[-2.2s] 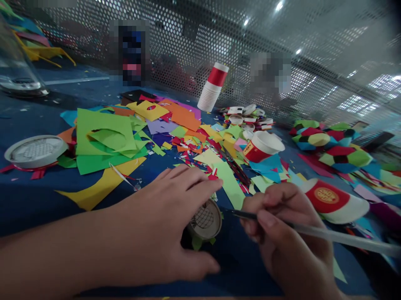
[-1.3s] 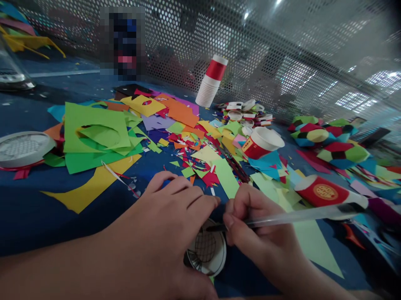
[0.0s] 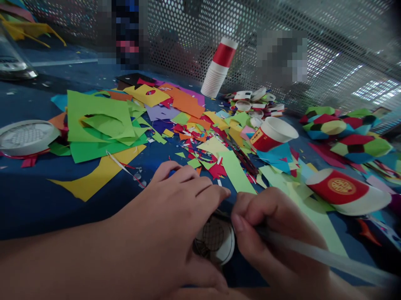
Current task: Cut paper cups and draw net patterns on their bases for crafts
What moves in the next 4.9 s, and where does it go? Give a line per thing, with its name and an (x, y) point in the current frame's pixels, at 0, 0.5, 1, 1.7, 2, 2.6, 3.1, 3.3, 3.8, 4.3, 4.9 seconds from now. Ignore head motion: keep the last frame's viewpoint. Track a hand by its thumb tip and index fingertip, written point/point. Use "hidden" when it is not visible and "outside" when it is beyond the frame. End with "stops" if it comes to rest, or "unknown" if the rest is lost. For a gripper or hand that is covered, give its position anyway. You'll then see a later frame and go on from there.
paper cup base with drawn net pattern and green trim: (214, 239) (214, 240) (214, 239) (215, 239) (215, 240) (213, 240) (207, 225) (204, 224) (210, 240) stops
translucent pen with black tip: (304, 248) (304, 250) (303, 237) (302, 233) (302, 245) (306, 250) (323, 237) (324, 233) (307, 220) (308, 219) (308, 232)
left hand: (228, 285)/(223, 206) (226, 290)/(218, 212) (229, 293)/(216, 218) (228, 286)/(215, 217) (229, 284)/(218, 214) (226, 291)/(225, 201) (227, 283)/(218, 182) (200, 238)/(228, 181) (224, 265)/(230, 189) (226, 277)/(228, 183) (221, 265)/(229, 188)
right hand: (232, 217)/(249, 232) (235, 216)/(250, 232) (236, 209)/(251, 226) (235, 209)/(249, 225) (231, 211)/(244, 226) (232, 216)/(246, 231) (268, 200)/(278, 230) (256, 198)/(266, 224) (230, 206)/(245, 219) (229, 204)/(242, 216) (233, 207)/(246, 224)

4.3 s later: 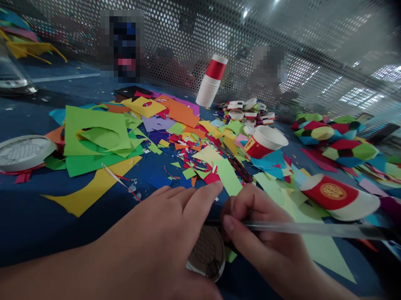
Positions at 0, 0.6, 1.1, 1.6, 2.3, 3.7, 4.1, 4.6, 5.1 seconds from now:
translucent pen with black tip: (298, 228) (298, 242) (293, 242) (287, 249) (279, 277) (276, 257) (273, 250) (273, 240) (273, 241)
left hand: (222, 293)/(222, 192) (217, 280)/(223, 198) (219, 282)/(221, 195) (219, 287)/(219, 195) (213, 263)/(224, 193) (220, 270)/(216, 210) outside/(216, 207) (232, 282)/(216, 211) (234, 291)/(216, 213)
right hand: (223, 214)/(236, 226) (226, 217)/(240, 234) (228, 219)/(241, 235) (231, 222)/(243, 240) (231, 242)/(245, 254) (224, 232)/(238, 240) (221, 226)/(236, 240) (222, 222)/(236, 237) (224, 220)/(239, 236)

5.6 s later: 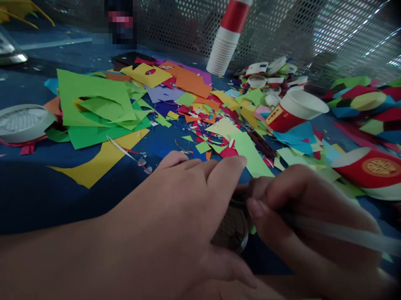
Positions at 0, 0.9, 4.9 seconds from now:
paper cup base with drawn net pattern and green trim: (230, 228) (231, 229) (255, 177)
left hand: (257, 273)/(237, 179) (257, 254)/(240, 174) unknown
right hand: (250, 200)/(270, 215) (258, 202)/(277, 218) unknown

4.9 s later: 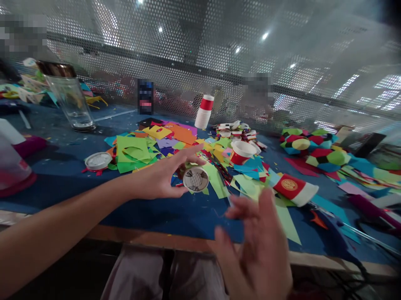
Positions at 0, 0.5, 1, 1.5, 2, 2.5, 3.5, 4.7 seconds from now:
paper cup base with drawn net pattern and green trim: (195, 179) (198, 192) (199, 180) (199, 183) (198, 183) (199, 184) (197, 179) (199, 182)
left hand: (189, 189)/(207, 147) (199, 187)/(201, 162) (196, 175)/(194, 153) (196, 176)/(195, 157) (195, 179)/(196, 157) (195, 179)/(196, 159) (194, 173)/(194, 156) (195, 175)/(195, 158)
right hand: (220, 212)/(252, 178) (202, 195)/(203, 185) (205, 196)/(202, 206) (204, 197)/(201, 206) (203, 198)/(200, 212) (204, 197)/(201, 206) stops

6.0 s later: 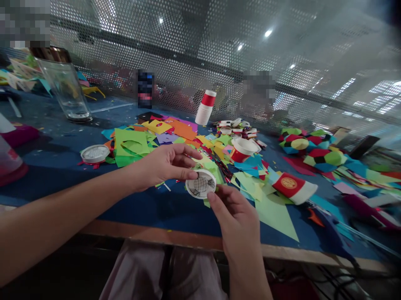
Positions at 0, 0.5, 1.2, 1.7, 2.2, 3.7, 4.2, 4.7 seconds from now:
paper cup base with drawn net pattern and green trim: (200, 184) (219, 145) (235, 110) (211, 134) (216, 144) (199, 160) stops
left hand: (199, 178)/(199, 159) (197, 166)/(194, 157) (192, 150)/(186, 152) (197, 149)/(194, 147) (191, 153)/(189, 155) (188, 150)/(182, 152) (185, 153)/(182, 154) (186, 154)/(183, 155)

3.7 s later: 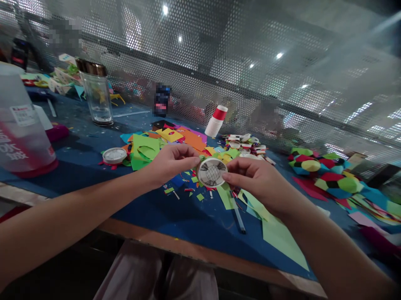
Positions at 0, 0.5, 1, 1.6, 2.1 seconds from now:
paper cup base with drawn net pattern and green trim: (212, 172) (213, 172) (214, 174) (210, 178) (265, 127)
left hand: (203, 162)/(196, 163) (200, 164)/(196, 165) (200, 166)/(196, 166) (198, 169)/(195, 170) (198, 154)/(194, 157)
right hand: (218, 176)/(221, 175) (217, 177)/(220, 177) (219, 177)/(221, 179) (215, 183)/(217, 185) (266, 128)/(270, 134)

